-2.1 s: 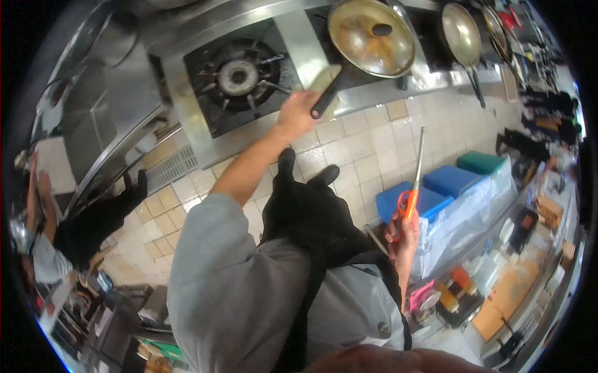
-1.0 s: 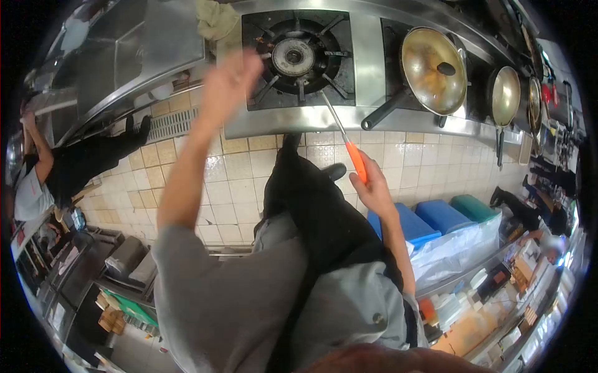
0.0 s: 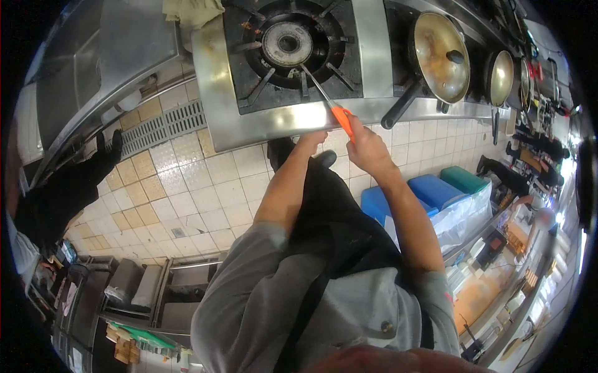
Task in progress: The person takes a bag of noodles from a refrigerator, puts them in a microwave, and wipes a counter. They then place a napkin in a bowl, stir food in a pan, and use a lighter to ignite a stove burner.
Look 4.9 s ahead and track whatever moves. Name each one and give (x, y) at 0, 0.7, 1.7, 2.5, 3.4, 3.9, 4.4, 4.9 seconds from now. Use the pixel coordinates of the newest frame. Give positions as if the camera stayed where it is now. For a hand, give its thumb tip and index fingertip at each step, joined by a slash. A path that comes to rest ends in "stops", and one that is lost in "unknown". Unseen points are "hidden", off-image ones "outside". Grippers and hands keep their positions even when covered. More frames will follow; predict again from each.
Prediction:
left hand: (327, 129)/(326, 124) (328, 126)/(327, 125) (327, 125)/(331, 124) (331, 121)/(322, 116) (329, 126)/(330, 121) (331, 125)/(330, 125) (330, 113)/(321, 114) (330, 114)/(320, 111)

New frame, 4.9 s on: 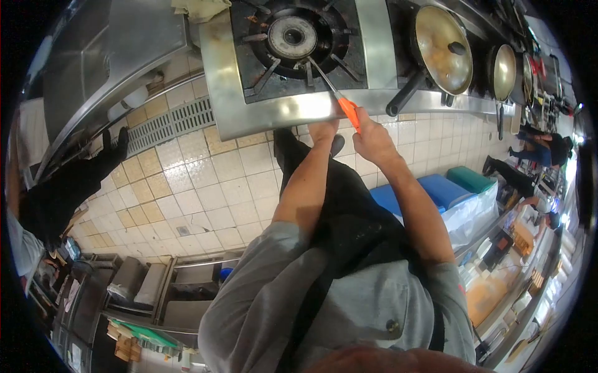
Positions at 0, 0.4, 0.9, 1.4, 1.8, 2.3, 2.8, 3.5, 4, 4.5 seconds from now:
orange long-neck lighter: (342, 102) (341, 98) (341, 96) (407, 173) (417, 186) (407, 180) (399, 205) (407, 187) (407, 196) (400, 201)
yellowish cloth: (200, 8) (200, 8) (200, 8) (200, 8) outside (130, 26) stops
black-handled pan with glass lid: (443, 50) (443, 50) (443, 50) (443, 50) (443, 50) (443, 50) (446, 55) (369, 14) (302, 26) (296, 32)
left hand: (336, 107)/(326, 104) (338, 118)/(336, 120) (338, 117)/(337, 118) (217, 63)/(208, 59) outside (403, 71)/(376, 42) (423, 100)/(404, 88) (348, 121)/(321, 122) (290, 127)/(269, 140) (273, 131)/(257, 138)
right hand: (358, 132)/(358, 109) (356, 127)/(355, 101) (358, 127)/(357, 102) (404, 196)/(407, 175) (409, 208)/(418, 192) (402, 202)/(410, 185) (391, 221)/(395, 209) (404, 205)/(408, 190) (404, 215)/(409, 200) (398, 220)/(403, 203)

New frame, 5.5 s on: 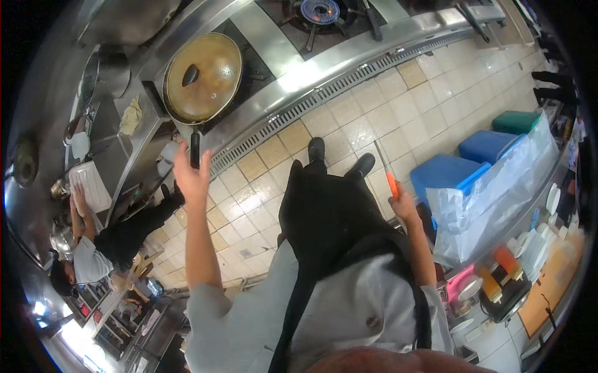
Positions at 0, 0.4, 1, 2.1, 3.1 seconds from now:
orange long-neck lighter: (390, 175) (374, 161) (374, 166) (369, 162) (368, 163)
left hand: (210, 149)/(193, 140) (271, 120)/(273, 122) (280, 111)/(279, 111) stops
right hand: (392, 196)/(394, 177) (379, 180)/(379, 163) (376, 182)/(377, 168) (371, 179)/(373, 165) (370, 178)/(371, 165)

